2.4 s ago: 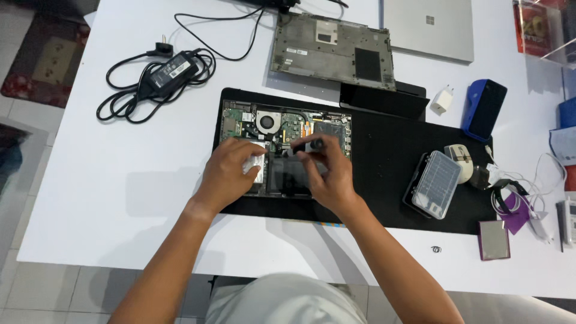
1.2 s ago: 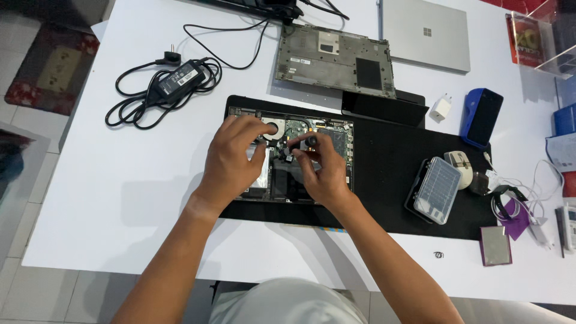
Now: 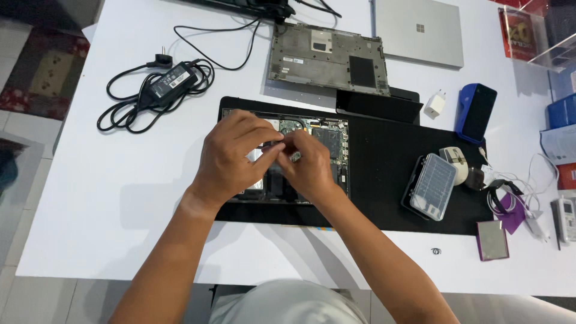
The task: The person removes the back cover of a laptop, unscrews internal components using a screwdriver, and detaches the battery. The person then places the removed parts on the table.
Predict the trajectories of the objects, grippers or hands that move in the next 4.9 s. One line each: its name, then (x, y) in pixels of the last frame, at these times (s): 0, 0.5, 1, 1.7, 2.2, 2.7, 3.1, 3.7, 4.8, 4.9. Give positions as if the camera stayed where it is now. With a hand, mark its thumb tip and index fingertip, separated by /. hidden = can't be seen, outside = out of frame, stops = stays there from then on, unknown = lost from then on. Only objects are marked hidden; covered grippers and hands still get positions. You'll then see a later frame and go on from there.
black and silver precision screwdriver: (292, 153) (287, 149) (284, 147) (280, 147) (286, 141) (287, 140) (290, 138) (287, 141) (406, 179) (411, 187)
left hand: (282, 143)/(283, 138) (280, 143)/(282, 140) (281, 147)/(283, 141) (289, 143)/(283, 142) (290, 138)/(285, 141) (290, 139)/(285, 139) (289, 140)/(285, 139) (255, 156)/(271, 134) (330, 159)/(337, 147) (344, 152)/(353, 141)
right hand: (278, 144)/(281, 147) (274, 148)/(280, 130) (272, 143)/(273, 137) (279, 144)/(280, 119) (281, 146)/(286, 122) (286, 145)/(283, 121) (281, 145)/(282, 122) (279, 145)/(278, 133) (415, 176)/(417, 169) (427, 184)/(428, 179)

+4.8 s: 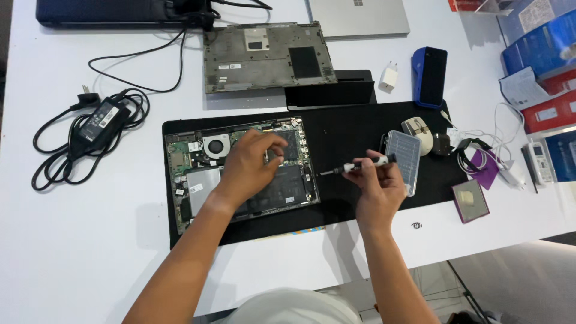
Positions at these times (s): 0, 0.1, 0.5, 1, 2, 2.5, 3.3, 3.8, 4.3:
black and silver precision screwdriver: (360, 166) (367, 172) (398, 187) (373, 173) (235, 146) (217, 147) (203, 156) (210, 143) (208, 146)
left hand: (280, 162)/(284, 148) (297, 150)/(301, 137) (322, 128)/(329, 119) (285, 132)/(292, 114) (218, 187)/(209, 169) (189, 154)/(183, 131) (208, 153)/(198, 147) (217, 141)/(205, 135) (210, 142)/(201, 139)
right hand: (367, 161)/(369, 153) (382, 166)/(384, 160) (414, 183)/(415, 178) (385, 168)/(387, 160) (230, 148)/(232, 135) (213, 153)/(221, 143) (205, 159)/(203, 147) (211, 145)/(207, 133) (209, 151)/(198, 127)

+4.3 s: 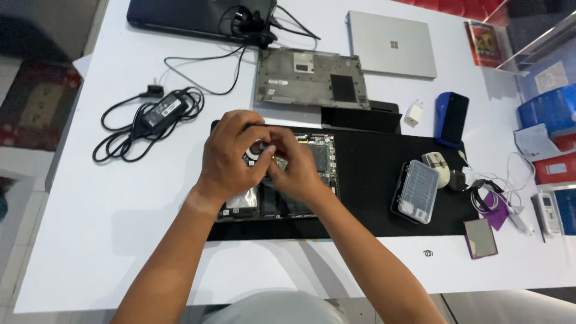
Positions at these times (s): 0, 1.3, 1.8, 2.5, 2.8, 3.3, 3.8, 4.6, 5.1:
black and silver precision screwdriver: (268, 148) (281, 141) (320, 143) (374, 143) (360, 146) (364, 146) (395, 130) (260, 188) (262, 193)
left hand: (273, 144)/(267, 140) (246, 172)/(256, 143) (266, 166)/(270, 148) (344, 141)/(354, 126) (342, 145)/(350, 131) (340, 142)/(347, 128) (259, 156)/(260, 135) (219, 200)/(227, 188) (227, 196)/(237, 185)
right hand: (265, 153)/(261, 130) (271, 150)/(278, 128) (313, 146)/(327, 130) (374, 152)/(374, 140) (361, 152)/(355, 138) (365, 153)/(357, 143) (388, 130)/(380, 127) (254, 197)/(250, 187) (252, 204)/(250, 194)

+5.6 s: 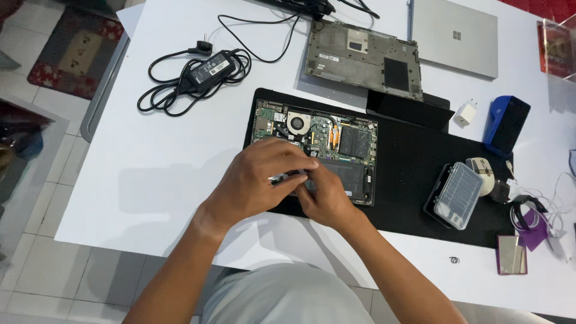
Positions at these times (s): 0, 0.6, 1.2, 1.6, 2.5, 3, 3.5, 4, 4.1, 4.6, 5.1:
black and silver precision screwdriver: (302, 175) (305, 179) (305, 179) (304, 181) (287, 177) (287, 173) (284, 173) (282, 169) (284, 171) (290, 168) (291, 164)
left hand: (304, 176)/(318, 166) (305, 175)/(309, 173) (304, 176)/(308, 174) (302, 177)/(307, 175) (284, 179)/(287, 177) (271, 173)/(291, 169) (263, 169)/(291, 166) (261, 168)/(287, 165) (261, 168)/(288, 165) (270, 166)/(294, 164) (276, 160)/(298, 162)
right hand: (298, 179)/(296, 170) (295, 183)/(293, 175) (293, 181)/(290, 175) (292, 183)/(290, 175) (271, 184)/(273, 171) (276, 178)/(286, 160) (285, 185)/(277, 141) (278, 176)/(280, 146) (284, 181)/(277, 145) (280, 175)/(292, 144) (287, 172)/(294, 142)

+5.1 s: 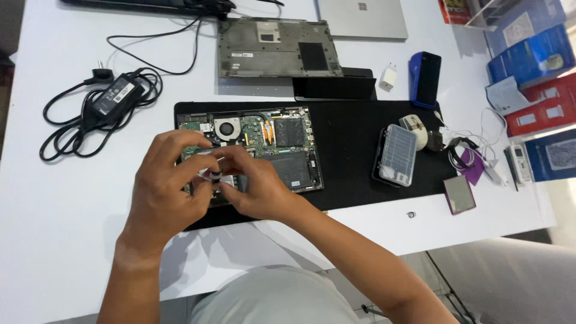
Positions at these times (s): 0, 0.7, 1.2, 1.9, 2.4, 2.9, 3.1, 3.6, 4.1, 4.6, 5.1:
black and silver precision screwdriver: (212, 175) (229, 163) (253, 159) (310, 175) (349, 208) (346, 210) (345, 210) (346, 209) (342, 202) hidden hidden
left hand: (194, 175)/(215, 171) (170, 174)/(189, 151) (207, 215)/(204, 190) (240, 188)/(237, 175) (315, 114)/(325, 108) (309, 112)/(320, 104) (308, 113)/(318, 102) (294, 103)/(298, 90) (227, 181)/(222, 168) (249, 194)/(237, 184) (247, 191)/(238, 186)
right hand: (214, 184)/(210, 152) (231, 164)/(230, 135) (251, 162)/(257, 141) (322, 160)/(330, 150) (365, 196)/(377, 188) (362, 196)/(375, 187) (362, 196)/(374, 186) (364, 195)/(376, 185) (341, 189)/(355, 174) (311, 184)/(309, 167) (301, 178)/(308, 166)

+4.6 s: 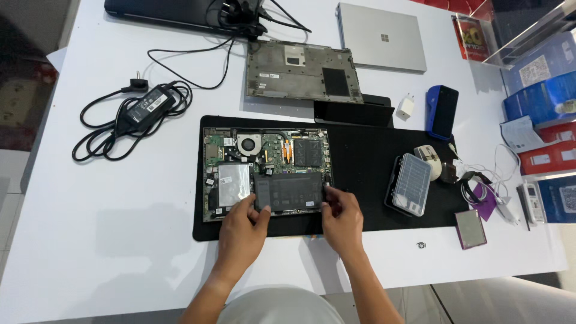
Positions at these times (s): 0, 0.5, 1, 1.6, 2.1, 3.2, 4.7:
flat black laptop battery: (289, 192) (290, 193) (290, 193) (284, 198) (285, 198) (294, 216) (235, 182)
left hand: (267, 209)/(256, 198) (265, 206)/(255, 199) (268, 206)/(257, 200) (268, 210)/(248, 193) (265, 210)/(241, 190) (248, 226)/(246, 235) (226, 205)/(229, 210)
right hand: (327, 205)/(326, 188) (318, 198)/(326, 187) (315, 196)/(323, 188) (310, 199)/(319, 185) (315, 195)/(322, 185) (334, 223)/(334, 234) (304, 227)/(300, 207)

